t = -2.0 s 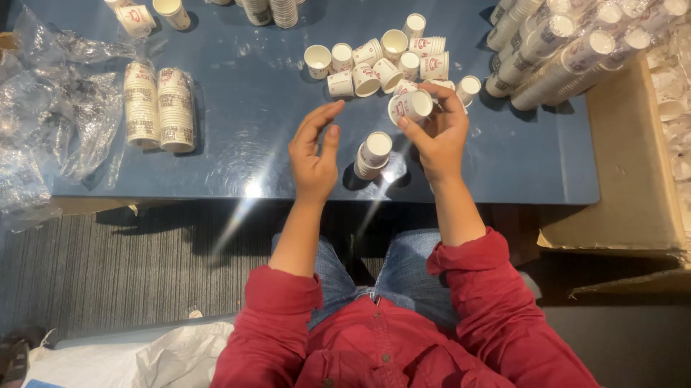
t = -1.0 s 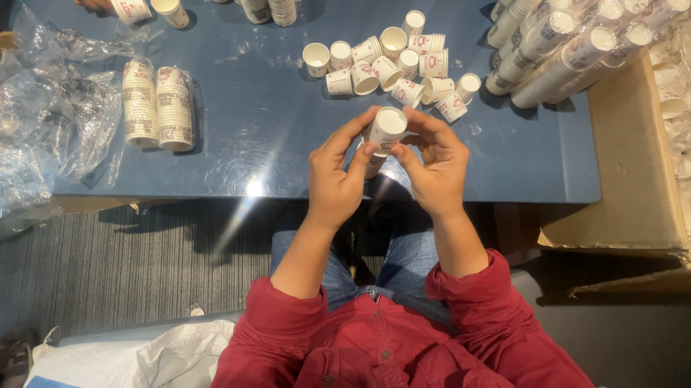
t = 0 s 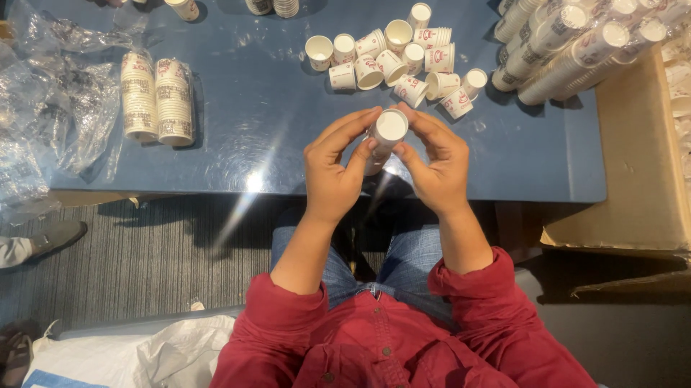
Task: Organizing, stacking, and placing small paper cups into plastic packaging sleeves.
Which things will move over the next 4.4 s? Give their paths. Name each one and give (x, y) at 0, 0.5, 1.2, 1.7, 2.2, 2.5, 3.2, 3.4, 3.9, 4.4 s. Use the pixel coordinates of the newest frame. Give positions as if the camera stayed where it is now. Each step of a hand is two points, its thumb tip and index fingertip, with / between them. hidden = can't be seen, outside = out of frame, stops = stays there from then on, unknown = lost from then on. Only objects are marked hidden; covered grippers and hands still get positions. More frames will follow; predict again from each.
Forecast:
white paper cup with red print: (389, 128) (384, 136) (379, 141) (375, 139) (375, 139) (375, 139) (375, 139) (375, 139) (375, 139) hidden
white paper cup with red print: (342, 77) (342, 77) (342, 77) (342, 77) (346, 81) (352, 87) (351, 85) (365, 94) (383, 105) (387, 127)
left hand: (374, 139)/(377, 113) (369, 141)/(380, 120) (366, 157)/(370, 127) (336, 96)/(324, 57) (344, 107)/(337, 67) (349, 99)/(338, 70) (340, 89)/(337, 69) (350, 98)/(352, 76) (374, 119)/(373, 86) (374, 138)/(381, 110)
right hand: (392, 147)/(403, 109) (393, 146)/(395, 123) (383, 161)/(388, 130) (372, 108)/(363, 85) (364, 112)/(356, 87) (367, 106)/(362, 87) (394, 94)/(395, 73) (389, 113)/(394, 81) (399, 126)/(408, 97) (391, 151)/(401, 112)

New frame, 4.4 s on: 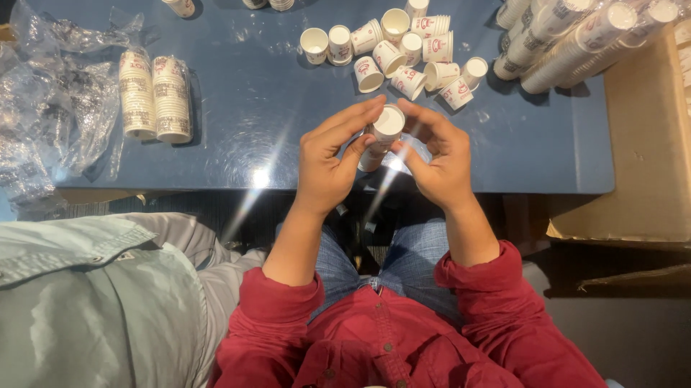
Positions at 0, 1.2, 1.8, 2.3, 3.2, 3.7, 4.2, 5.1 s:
white paper cup with red print: (387, 123) (374, 136) (374, 136) (374, 136) (374, 136) hidden hidden hidden
white paper cup with red print: (368, 73) (368, 73) (363, 75) (353, 76) (377, 85) (382, 123) (377, 131) (375, 128)
left hand: (373, 135)/(380, 106) (335, 113)/(336, 87) (354, 98)/(353, 75) (351, 93)/(340, 78) (362, 94)/(367, 69) (373, 134)/(371, 103) (368, 141)/(372, 113) (342, 94)/(343, 76)
right hand: (393, 147)/(402, 107) (412, 120)/(411, 97) (377, 102)/(376, 77) (378, 105)/(374, 85) (389, 96)/(397, 69) (395, 134)/(398, 112) (388, 140)/(391, 120) (409, 102)/(410, 82)

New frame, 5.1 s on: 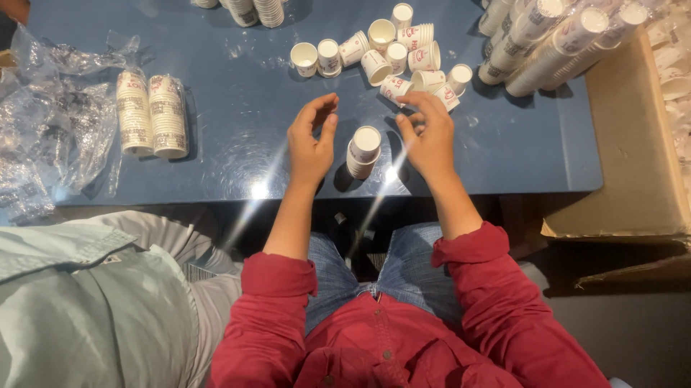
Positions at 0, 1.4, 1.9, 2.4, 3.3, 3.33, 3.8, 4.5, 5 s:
white paper cup with red print: (395, 89) (381, 102) (385, 101) (390, 105) (404, 125) (404, 125) (393, 128) (378, 143) (376, 146)
left hand: (333, 114)/(333, 97) (342, 116)/(347, 93) (344, 122)/(344, 94) (342, 120)/(339, 93) (382, 149)/(385, 122) (384, 150)/(385, 123) (391, 158)/(377, 123) (365, 154)/(366, 131) (365, 158)/(367, 133)
right hand: (399, 119)/(399, 99) (388, 116)/(394, 92) (392, 115)/(396, 93) (386, 125)/(396, 95) (417, 142)/(406, 111) (415, 141)/(406, 111) (397, 150)/(406, 113) (386, 157)/(390, 127) (388, 159)/(388, 128)

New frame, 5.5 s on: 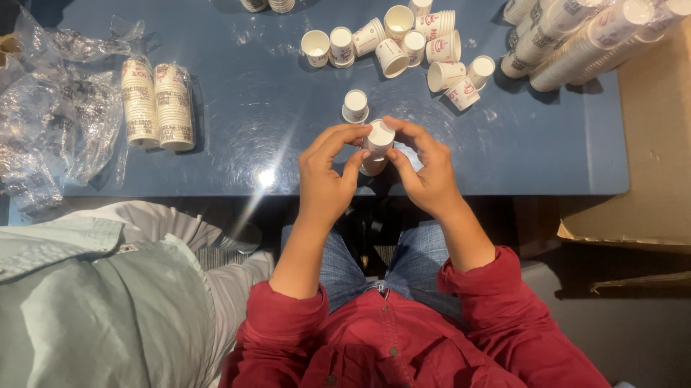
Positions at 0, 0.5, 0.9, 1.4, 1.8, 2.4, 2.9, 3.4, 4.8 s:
white paper cup with red print: (355, 106) (355, 106) (360, 113) (365, 99) (385, 110) (386, 131) (390, 131) (396, 127) (380, 145)
left hand: (367, 151)/(367, 128) (332, 134)/(319, 96) (351, 128)/(347, 105) (350, 107)/(347, 80) (373, 127)/(370, 89) (372, 143)/(371, 110) (386, 146)/(367, 109) (378, 143)/(377, 121) (365, 157)/(370, 140)
right hand: (388, 152)/(389, 120) (423, 120)/(420, 88) (377, 118)/(370, 98) (375, 100)/(372, 78) (395, 118)/(403, 89) (397, 142)/(401, 110) (390, 150)/(400, 101) (407, 133)/(412, 109) (383, 164)/(387, 132)

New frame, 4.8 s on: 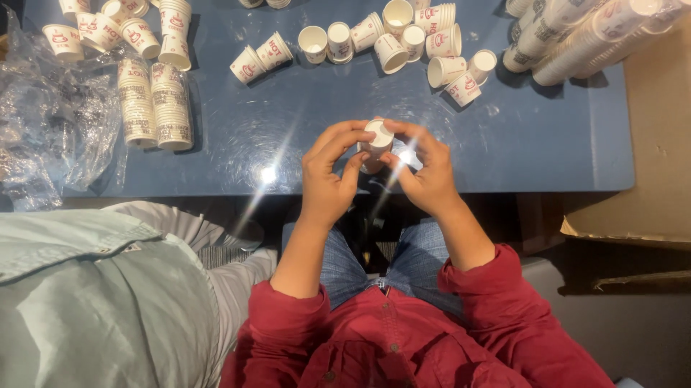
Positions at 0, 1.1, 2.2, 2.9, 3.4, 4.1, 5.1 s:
white paper cup with red print: (377, 138) (392, 136) (409, 255) stops
stack of nested paper cups: (374, 155) (383, 150) (400, 249) stops
left hand: (365, 152)/(369, 134) (389, 168)/(372, 131) (384, 173)/(345, 114) (347, 312)/(336, 263) outside/(248, 383) (229, 373)/(201, 377) outside
right hand: (383, 159)/(387, 126) (377, 172)/(376, 137) (386, 180)/(394, 108) (387, 159)/(409, 103) (308, 309)/(309, 298) outside/(263, 387) outside/(262, 370)

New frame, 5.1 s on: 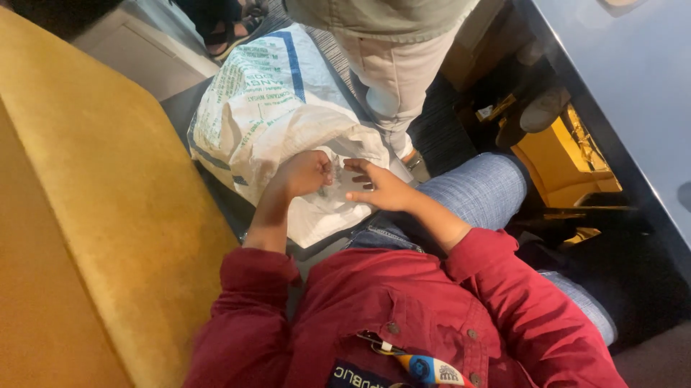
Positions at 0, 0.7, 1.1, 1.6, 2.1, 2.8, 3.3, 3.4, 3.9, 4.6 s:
clear plastic packaging sleeve: (333, 179) (485, 158) (587, 173) (592, 174) (627, 147) (599, 138) (599, 92) (606, 89) (642, 79) outside
left hand: (326, 180)/(324, 174) (469, 123)/(481, 112) (551, 100)/(572, 72) (574, 98)/(602, 65) (586, 77)/(587, 47) (574, 60)/(586, 41) (568, 28)/outside (570, 21)/outside (625, 190)/(653, 148) (674, 156)/(683, 145)
right hand: (349, 194)/(346, 165) (512, 197)/(506, 150) (614, 211)/(675, 200) (634, 240)/outside (612, 209)/(676, 220) (619, 209)/(667, 215) outside outside (654, 184)/outside (680, 244)/outside

